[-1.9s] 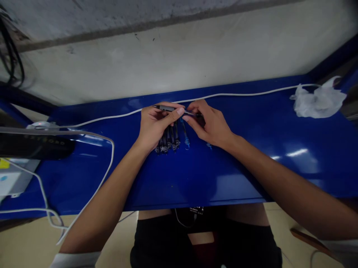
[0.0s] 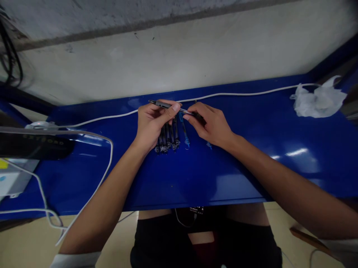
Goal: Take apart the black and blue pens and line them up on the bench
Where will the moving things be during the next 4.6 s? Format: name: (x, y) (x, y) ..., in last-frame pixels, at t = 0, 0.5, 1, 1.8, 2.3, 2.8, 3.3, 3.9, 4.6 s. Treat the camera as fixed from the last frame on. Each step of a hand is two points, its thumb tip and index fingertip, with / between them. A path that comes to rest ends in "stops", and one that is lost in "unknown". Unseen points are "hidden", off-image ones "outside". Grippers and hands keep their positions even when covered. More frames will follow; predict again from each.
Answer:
black pen with grey grip: (176, 109) (176, 108) (176, 106) (175, 105) (211, 103) (219, 109) (221, 111) (216, 99) (218, 108)
left hand: (181, 105)/(180, 106) (180, 104)/(180, 106) (180, 104)/(177, 104) (179, 105)/(177, 103) (189, 116)/(191, 117) (181, 105)/(180, 113) (169, 108)/(164, 112) (163, 118)/(153, 124) (156, 123)/(155, 124)
right hand: (186, 118)/(187, 117) (187, 118)/(188, 121) (188, 116)/(188, 119) (188, 111)/(187, 121) (219, 69)/(211, 92) (225, 77)/(227, 98) (229, 78)/(231, 99) (229, 69)/(215, 90) (209, 114)/(207, 105)

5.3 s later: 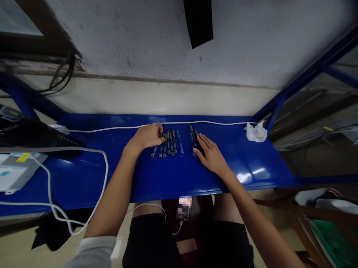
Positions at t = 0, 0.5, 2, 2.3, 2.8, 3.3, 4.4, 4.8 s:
black pen with grey grip: (157, 145) (162, 138) (183, 134) stops
left hand: (161, 139)/(161, 134) (161, 134)/(163, 131) (183, 133)/(176, 138) (182, 132)/(172, 141) (184, 133)/(169, 143) (182, 131)/(171, 145) (183, 135)/(179, 133) (183, 134)/(175, 140)
right hand: (194, 150)/(195, 136) (193, 151)/(196, 137) (183, 139)/(185, 138) (183, 139)/(186, 139) (183, 140)/(187, 142) (183, 140)/(187, 141) (184, 137)/(187, 139) (184, 138)/(190, 141)

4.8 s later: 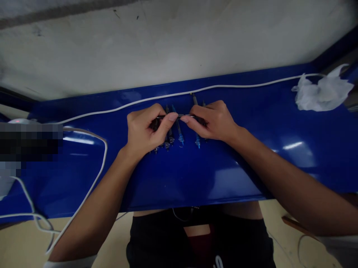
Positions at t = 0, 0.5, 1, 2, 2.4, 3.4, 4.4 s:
black pen with grey grip: (179, 117) (180, 118) (180, 117) (178, 117) (172, 113) (162, 100) (130, 83)
left hand: (176, 114)/(166, 124) (171, 110)/(164, 130) (175, 113)/(165, 125) (173, 108)/(156, 130) (164, 99)/(153, 123) (166, 98)/(159, 97) (140, 80)/(131, 79)
right hand: (182, 120)/(194, 122) (181, 119)/(196, 123) (182, 118)/(196, 123) (181, 118)/(197, 124) (182, 120)/(176, 114) (187, 112)/(182, 110) (190, 108)/(186, 107)

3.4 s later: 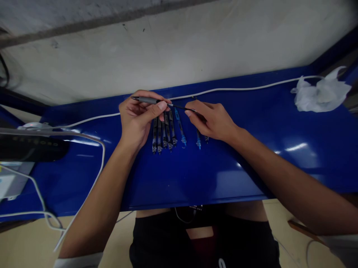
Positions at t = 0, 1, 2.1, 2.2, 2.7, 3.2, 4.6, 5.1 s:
black pen with grey grip: (166, 104) (137, 90) (168, 105) (168, 106) (168, 105) (175, 110) (172, 107) (176, 111)
left hand: (169, 103)/(163, 102) (146, 87)/(138, 86) (173, 105)/(166, 101) (175, 106)/(166, 102) (174, 104)/(168, 102) (184, 112)/(178, 108) (179, 109)/(176, 109) (188, 118)/(180, 109)
right hand: (189, 115)/(184, 113) (192, 112)/(187, 111) (189, 114)/(186, 114) (188, 115)/(185, 114) (188, 115)/(185, 114) (187, 117)/(182, 113) (186, 117)/(183, 112) (185, 122)/(182, 110)

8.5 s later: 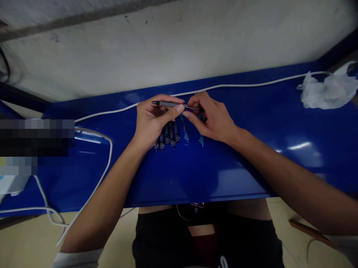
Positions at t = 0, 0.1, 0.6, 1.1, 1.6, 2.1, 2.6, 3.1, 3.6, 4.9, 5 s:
black pen with grey grip: (179, 106) (179, 106) (179, 106) (178, 106) (179, 106) (179, 105) (178, 105) (178, 106) (178, 105) (215, 98) (216, 99)
left hand: (187, 109)/(182, 102) (188, 109)/(182, 103) (187, 110)/(183, 103) (187, 109)/(182, 103) (187, 109)/(182, 103) (187, 109)/(182, 103) (186, 108)/(183, 103) (186, 108)/(182, 103) (184, 107)/(182, 102) (167, 89)/(175, 100) (162, 86)/(170, 98)
right hand: (187, 115)/(186, 108) (187, 114)/(186, 111) (186, 114)/(186, 109) (187, 115)/(185, 112) (187, 114)/(185, 109) (186, 114)/(186, 112) (187, 113)/(187, 114) (185, 115)/(187, 118) (189, 108)/(187, 120) (217, 59)/(212, 83) (221, 59)/(216, 83)

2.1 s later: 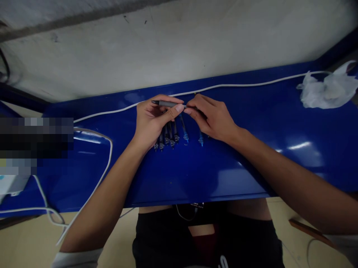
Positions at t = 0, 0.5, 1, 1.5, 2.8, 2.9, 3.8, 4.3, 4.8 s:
black pen with grey grip: (178, 105) (177, 105) (178, 106) (178, 106) (214, 98) (215, 99) (228, 102) (251, 116) (226, 116)
left hand: (187, 109)/(182, 103) (185, 108)/(182, 103) (186, 108)/(182, 103) (184, 108)/(181, 102) (167, 90)/(175, 100) (162, 86)/(169, 98) (161, 96)/(160, 103) (162, 107)/(160, 105) (158, 117)/(159, 109)
right hand: (186, 114)/(185, 112) (186, 113)/(187, 114) (185, 115)/(186, 118) (189, 108)/(187, 120) (216, 60)/(211, 83) (221, 60)/(216, 83) (253, 60)/(243, 92) (283, 86)/(272, 106) (223, 128)/(218, 116)

